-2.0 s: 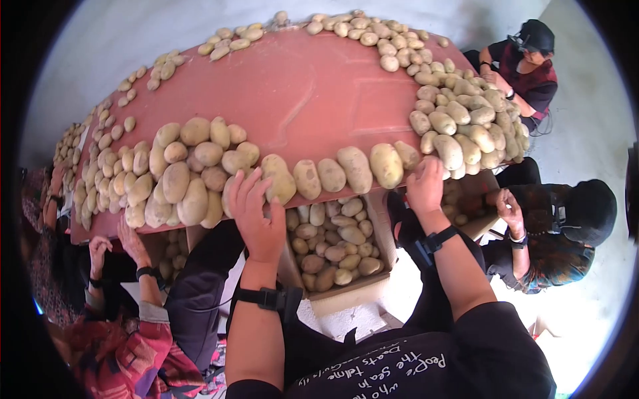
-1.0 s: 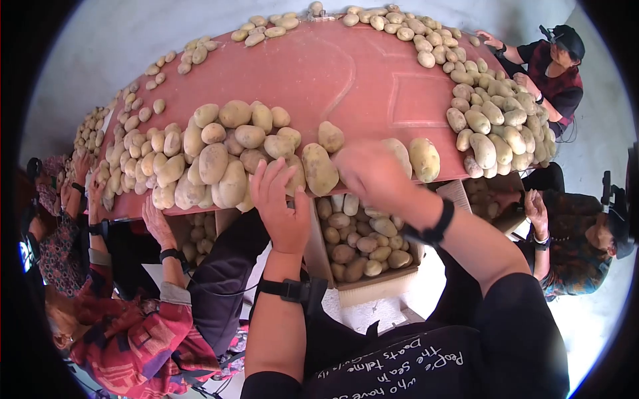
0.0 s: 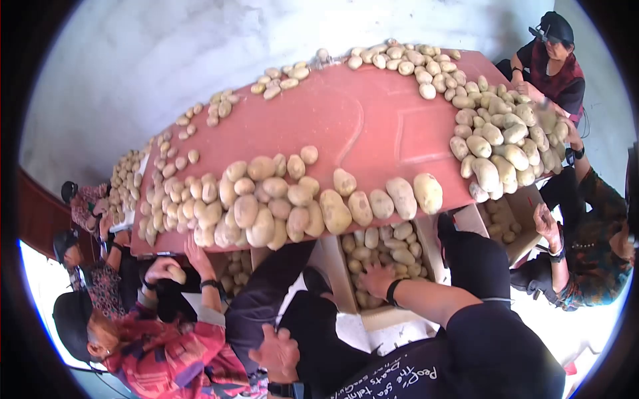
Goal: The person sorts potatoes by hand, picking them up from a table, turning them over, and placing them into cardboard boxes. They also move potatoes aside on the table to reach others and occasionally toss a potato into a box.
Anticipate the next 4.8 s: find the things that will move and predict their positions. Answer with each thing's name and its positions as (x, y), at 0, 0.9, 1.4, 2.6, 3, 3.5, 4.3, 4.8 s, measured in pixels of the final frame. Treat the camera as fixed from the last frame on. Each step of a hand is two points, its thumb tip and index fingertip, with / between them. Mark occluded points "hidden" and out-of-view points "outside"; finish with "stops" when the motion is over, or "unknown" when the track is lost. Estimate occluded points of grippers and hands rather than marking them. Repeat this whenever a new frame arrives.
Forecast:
long pale potato: hidden hidden hidden (536, 128) (531, 136) (456, 179) (447, 190) (447, 190)
left hand: (247, 351)/(263, 324) (246, 349)/(268, 323) (251, 349)/(272, 321) (206, 288)/(245, 203) unknown
right hand: (365, 284)/(365, 278) (349, 235)/(347, 231) (356, 228)/(355, 228) (549, 133)/(529, 115) (542, 137)/(523, 123) (453, 190)/(458, 170) (412, 282)/(409, 273) (396, 282)/(393, 277)

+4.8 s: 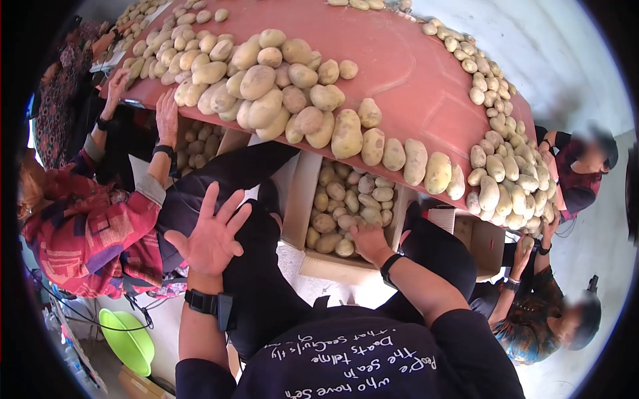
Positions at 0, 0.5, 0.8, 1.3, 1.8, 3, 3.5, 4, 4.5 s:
oval yellowish potato: hidden hidden hidden hidden hidden (475, 191) (463, 189) stops
left hand: (161, 232)/(216, 183) (161, 233)/(218, 182) (163, 232)/(222, 183) (168, 231)/(227, 182) (173, 230)/(228, 184) (398, 206)/(403, 172) (436, 198)/(455, 156) (402, 175)/(407, 143) (403, 175)/(412, 142)
right hand: (356, 239)/(356, 232) (336, 249)/(333, 242) (338, 244)/(334, 237) (344, 232)/(346, 224) (345, 248)/(346, 247) (469, 199)/(475, 182) (463, 198)/(461, 182) stops

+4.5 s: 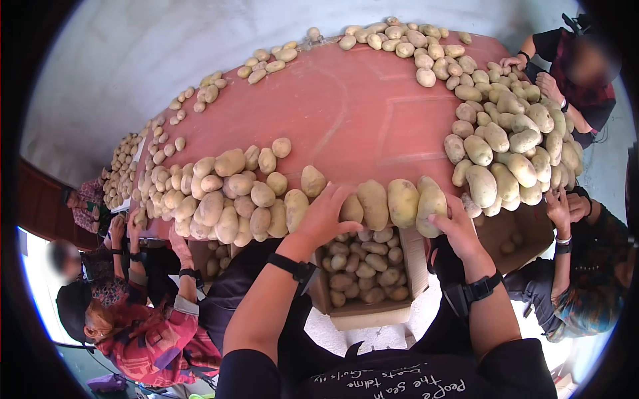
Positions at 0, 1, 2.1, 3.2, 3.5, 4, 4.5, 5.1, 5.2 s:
oval yellowish potato: (432, 206) (429, 208) (445, 190) stops
greenish oval potato: hidden hidden hidden hidden hidden hidden hidden (268, 196) (268, 171)
small pinkish potato: hidden hidden hidden hidden hidden hidden hidden (245, 221) (260, 191)
left hand: (360, 229)/(353, 192) (418, 236)/(426, 176) (426, 221)/(431, 192) (303, 326)/(335, 310) (339, 309)/(349, 294) (357, 263)/(366, 263) (360, 259)/(363, 258) (329, 232)/(357, 234) (347, 242)/(363, 244)
right hand: (432, 218)/(434, 195) (431, 219)/(425, 198) (447, 208)/(455, 180) (311, 380)/(288, 367) (328, 328)/(317, 311) (350, 273)/(341, 259) (346, 287)/(345, 273) (291, 186)/(289, 176) (275, 167)/(283, 153)

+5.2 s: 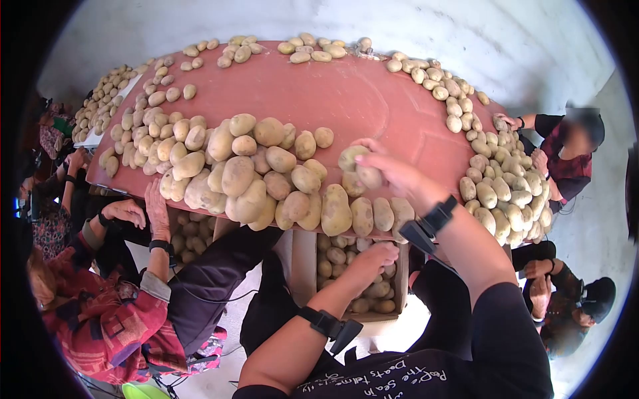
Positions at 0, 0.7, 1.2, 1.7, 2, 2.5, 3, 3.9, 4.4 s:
small pinkish potato: (368, 176) (376, 181) (361, 165) stops
slim pale potato: hidden hidden hidden hidden hidden (413, 173) (385, 167) stops
small yellowish oblong potato: hidden hidden hidden hidden hidden (413, 205) (393, 185) (384, 189) (384, 189)
left hand: (389, 247)/(397, 252) (387, 289)/(380, 283) (342, 258)/(331, 262) (352, 263)/(340, 264) (355, 266)/(344, 266) (354, 267)/(343, 267) (353, 268)/(344, 267) (338, 259)/(329, 257) (336, 255)/(328, 250)
right hand: (355, 156)/(351, 144) (369, 173)/(368, 172) (367, 286)/(364, 280) (368, 278)/(365, 269) (367, 277)/(364, 270) (413, 229)/(407, 194) (402, 192)/(385, 175) (377, 236)/(374, 227) (333, 265)/(345, 251)

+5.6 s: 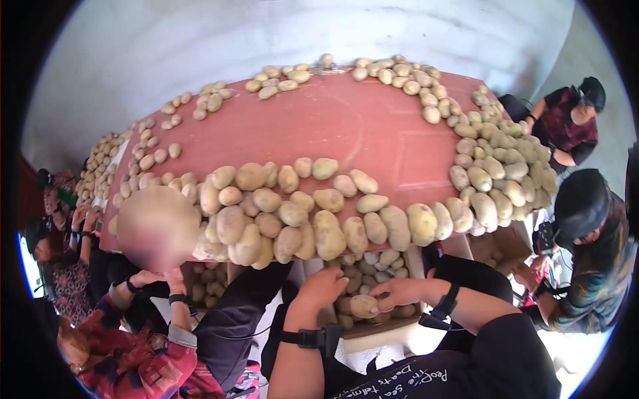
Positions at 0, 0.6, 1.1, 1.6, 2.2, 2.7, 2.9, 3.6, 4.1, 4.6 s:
small spotted tan potato: (364, 306) (383, 177) (349, 205) (343, 206) stops
round pinkish potato: hidden hidden hidden hidden hidden (361, 304) (361, 318) (353, 320) (428, 183) (416, 189)
small narrow pale potato: hidden hidden hidden hidden hidden hidden hidden hidden (438, 171) (434, 190)
right hand: (373, 313)/(368, 303) (388, 180)/(390, 179) (358, 196)/(349, 190) (367, 226)/(364, 192) (352, 313)/(349, 294) (366, 320)/(368, 302) (366, 331)/(359, 310) (360, 335)/(355, 319) (428, 198)/(428, 179) (417, 177)/(419, 178)

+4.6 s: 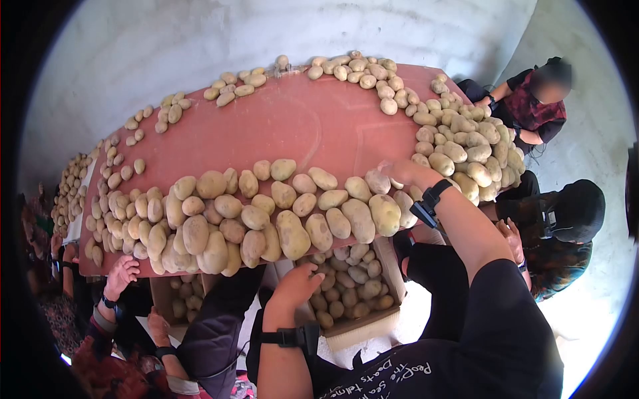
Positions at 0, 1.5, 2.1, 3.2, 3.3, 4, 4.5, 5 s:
small yellow potato: hidden (340, 307) (410, 169) (411, 174) stops
right hand: (377, 169)/(379, 169) (341, 312)/(338, 303) (406, 168)/(407, 167) (337, 167)/(337, 161) (329, 185)/(326, 176) (342, 260)/(341, 243) (347, 283)/(342, 267) (369, 270)/(351, 248)

